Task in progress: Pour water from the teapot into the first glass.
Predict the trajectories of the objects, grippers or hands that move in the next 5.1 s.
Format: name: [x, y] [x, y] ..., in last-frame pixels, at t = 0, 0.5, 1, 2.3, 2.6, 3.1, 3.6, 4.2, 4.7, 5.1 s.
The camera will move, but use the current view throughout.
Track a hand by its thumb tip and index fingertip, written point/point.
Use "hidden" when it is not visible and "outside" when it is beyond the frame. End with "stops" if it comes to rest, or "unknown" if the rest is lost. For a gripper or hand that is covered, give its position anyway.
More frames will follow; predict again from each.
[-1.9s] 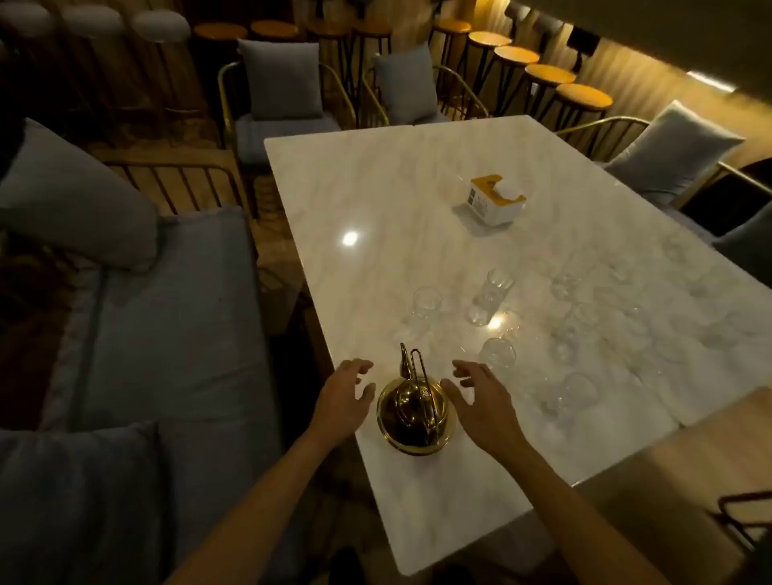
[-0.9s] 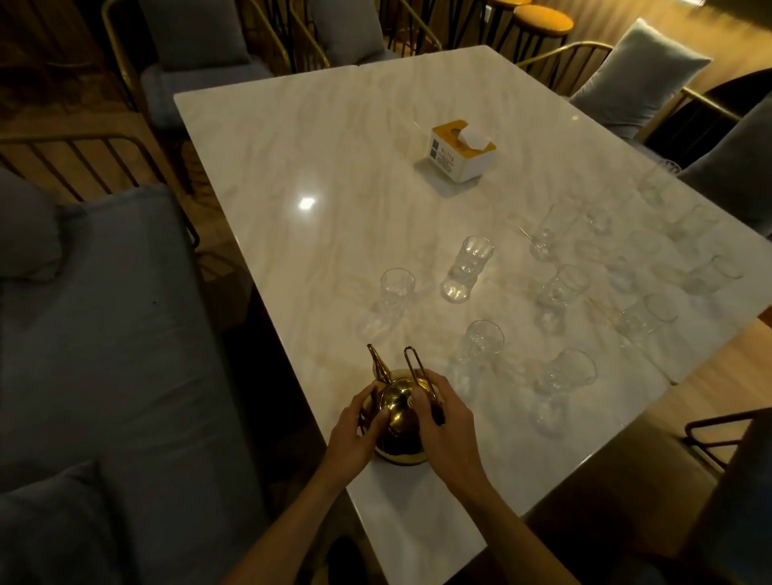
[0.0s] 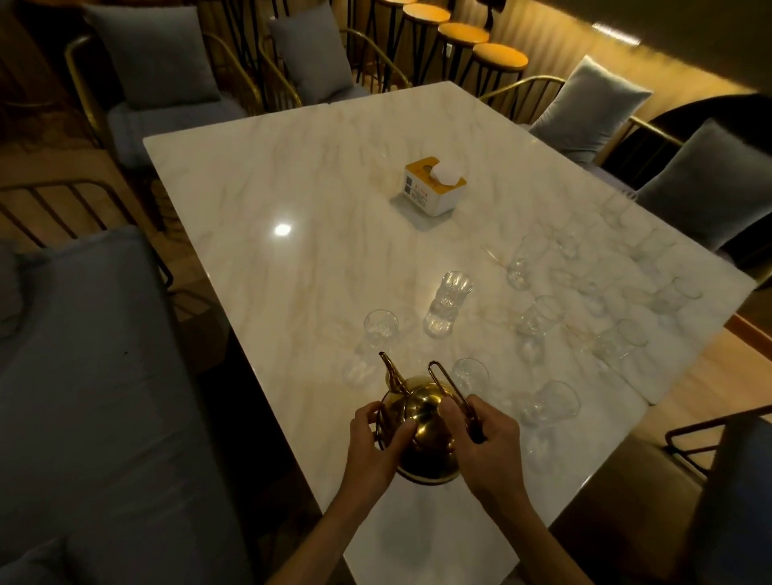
gold metal teapot: [425, 423] [505, 419] [549, 406] [406, 350] [402, 360] [398, 380] [399, 387] stops
left hand: [416, 424]/[387, 398] [508, 427]/[451, 366] [535, 403]/[474, 351] [408, 349]/[399, 327] [405, 358]/[399, 336] [398, 378]/[393, 359] [401, 382]/[395, 371] stops
right hand: [449, 403]/[443, 411] [549, 394]/[553, 419] [582, 368]/[590, 388] [425, 302]/[435, 277] [421, 313]/[431, 289] [413, 329]/[421, 307] [411, 325]/[418, 304] [411, 323]/[417, 301] [410, 322]/[417, 302] [416, 330]/[422, 308]

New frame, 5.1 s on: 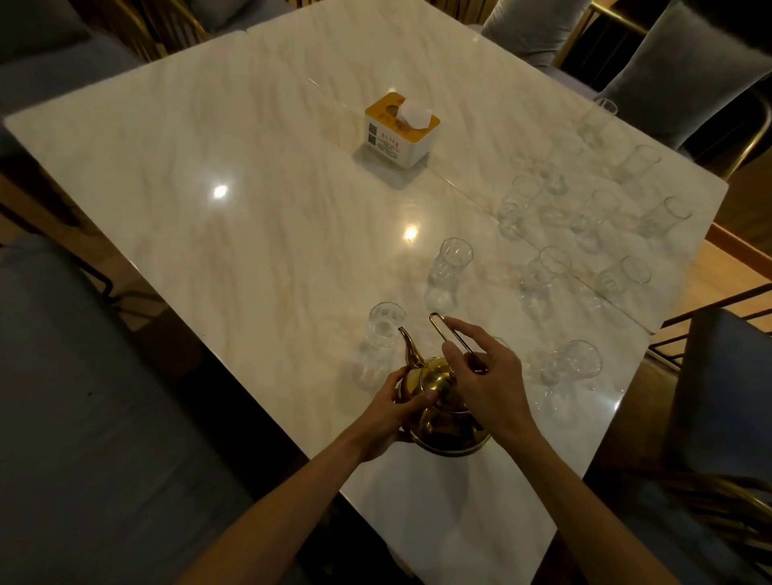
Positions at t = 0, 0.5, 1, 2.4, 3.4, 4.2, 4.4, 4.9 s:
gold metal teapot: [443, 404] [459, 386] [538, 406] [576, 457] [582, 465] [581, 467] stops
left hand: [436, 393]/[419, 368] [456, 383]/[428, 341] [532, 403]/[497, 349] [563, 437]/[527, 412] [572, 446]/[533, 420] [572, 447]/[533, 421] [567, 446]/[531, 421] [564, 447]/[527, 420]
right hand: [449, 343]/[450, 315] [487, 347]/[494, 312] [587, 375]/[596, 336] [594, 394]/[593, 365] [592, 394]/[589, 366] [588, 391]/[584, 363] [587, 392]/[584, 363] [591, 398]/[590, 367]

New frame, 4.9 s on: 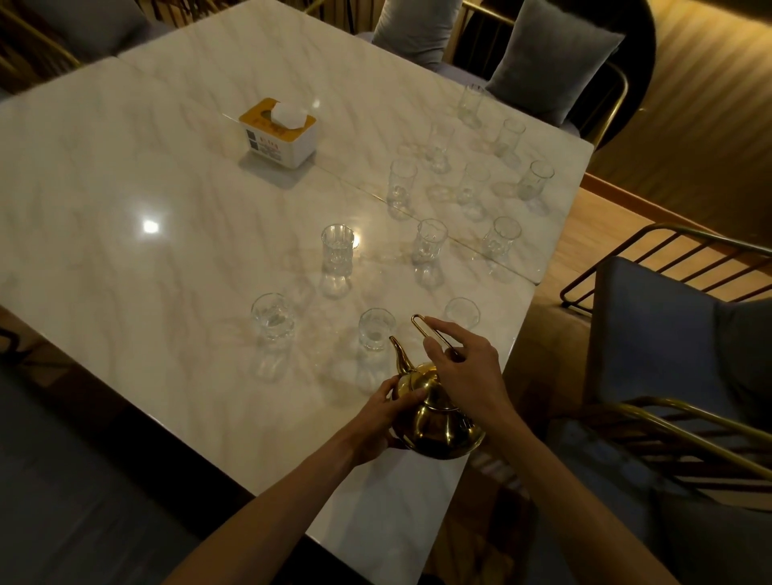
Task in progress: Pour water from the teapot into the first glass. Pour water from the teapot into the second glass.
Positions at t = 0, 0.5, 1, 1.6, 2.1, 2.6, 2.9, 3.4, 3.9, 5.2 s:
gold metal teapot: [437, 408] [436, 390] [466, 362] [517, 369] [528, 377] [532, 380] [534, 379] [538, 381] [542, 384] [529, 380]
left hand: [429, 392]/[410, 378] [438, 384]/[411, 351] [470, 358]/[448, 322] [516, 364]/[488, 335] [521, 364]/[494, 351] [521, 365]/[495, 358] [524, 365]/[498, 360] [528, 365]/[501, 362] [528, 368]/[505, 365] [520, 367]/[491, 351]
right hand: [429, 338]/[427, 312] [454, 346]/[459, 318] [500, 321]/[509, 293] [545, 325]/[548, 300] [536, 316]/[533, 294] [528, 311]/[523, 293] [527, 309]/[521, 291] [528, 310]/[522, 291] [531, 313]/[525, 294] [538, 319]/[535, 298]

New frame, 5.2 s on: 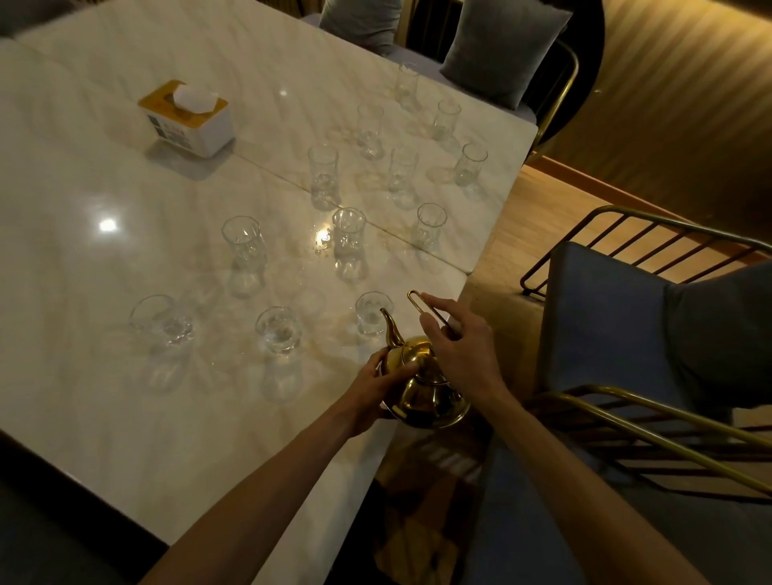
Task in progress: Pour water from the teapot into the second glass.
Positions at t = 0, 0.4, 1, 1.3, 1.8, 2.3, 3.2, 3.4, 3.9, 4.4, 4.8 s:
gold metal teapot: [426, 380] [417, 374] [415, 357] [396, 324] [297, 256] [262, 238] [290, 245] stops
left hand: [419, 366]/[400, 348] [415, 367]/[392, 342] [411, 353]/[387, 319] [390, 318]/[365, 285] [297, 256]/[275, 227] [264, 240]/[257, 226] [287, 248]/[282, 255] [287, 247]/[283, 256] stops
right hand: [427, 314]/[426, 290] [426, 321]/[428, 295] [432, 309]/[437, 278] [407, 266]/[413, 230] [292, 184]/[288, 137] [248, 175]/[249, 143] [249, 185]/[243, 166] [248, 186]/[243, 168] [245, 183]/[238, 169] [240, 180]/[237, 168] [239, 180]/[236, 170]

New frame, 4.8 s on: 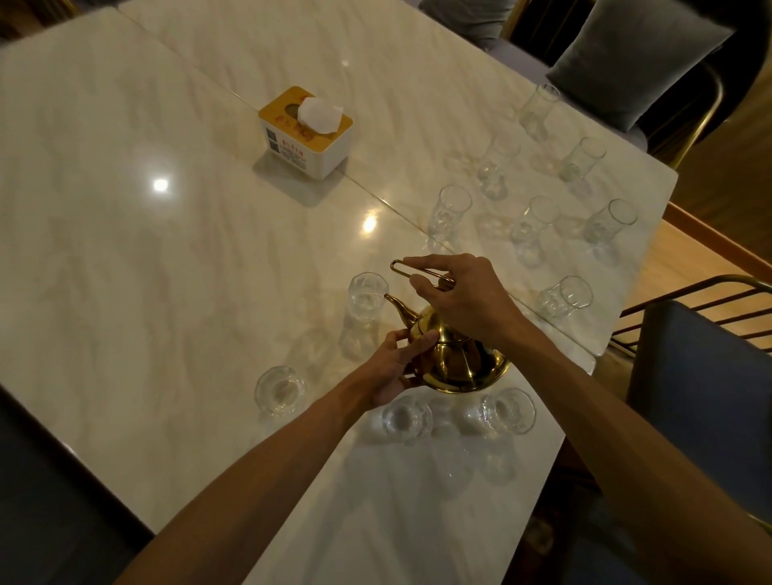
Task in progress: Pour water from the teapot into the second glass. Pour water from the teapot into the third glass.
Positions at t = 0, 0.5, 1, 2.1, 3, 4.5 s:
gold metal teapot: [456, 347] [455, 348] [452, 348] [443, 344] [561, 352] [582, 350]
left hand: [438, 339]/[419, 334] [437, 339]/[419, 335] [439, 341]/[415, 332] [443, 354]/[405, 319] [559, 356]/[498, 296] [570, 347]/[525, 319]
right hand: [415, 274]/[407, 255] [414, 274]/[407, 253] [418, 278]/[411, 256] [457, 309]/[466, 320] [628, 316]/[618, 326] [617, 309]/[605, 279]

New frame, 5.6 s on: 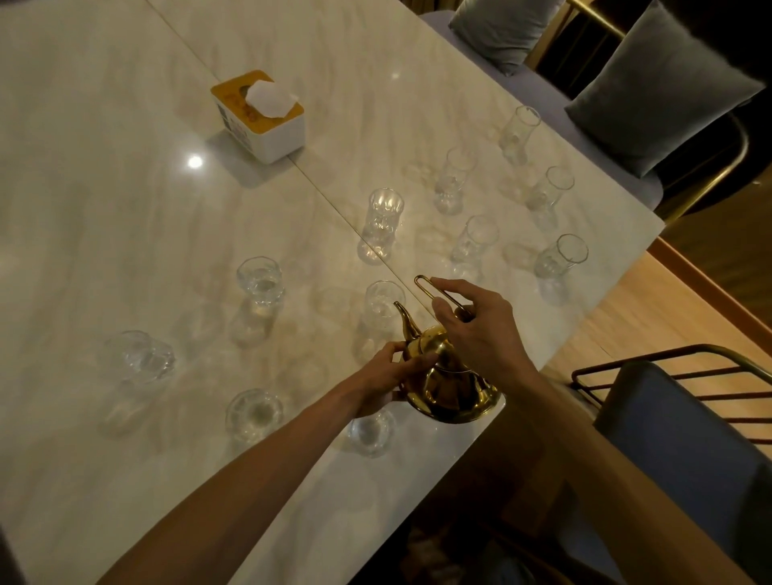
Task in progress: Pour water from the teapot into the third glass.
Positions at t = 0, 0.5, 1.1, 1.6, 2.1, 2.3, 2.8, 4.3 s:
gold metal teapot: [449, 373] [456, 368] [459, 373] [458, 377] [453, 383] [448, 386] [438, 381] [620, 382]
left hand: [436, 358]/[418, 347] [439, 352]/[421, 346] [439, 355]/[423, 351] [438, 358]/[423, 354] [434, 363]/[420, 358] [435, 367]/[419, 360] [428, 372]/[410, 349] [609, 372]/[558, 314]
right hand: [438, 298]/[434, 274] [436, 284]/[431, 264] [430, 285]/[424, 265] [430, 287]/[425, 267] [428, 295]/[423, 274] [429, 302]/[425, 280] [446, 326]/[446, 300] [719, 332]/[716, 288]

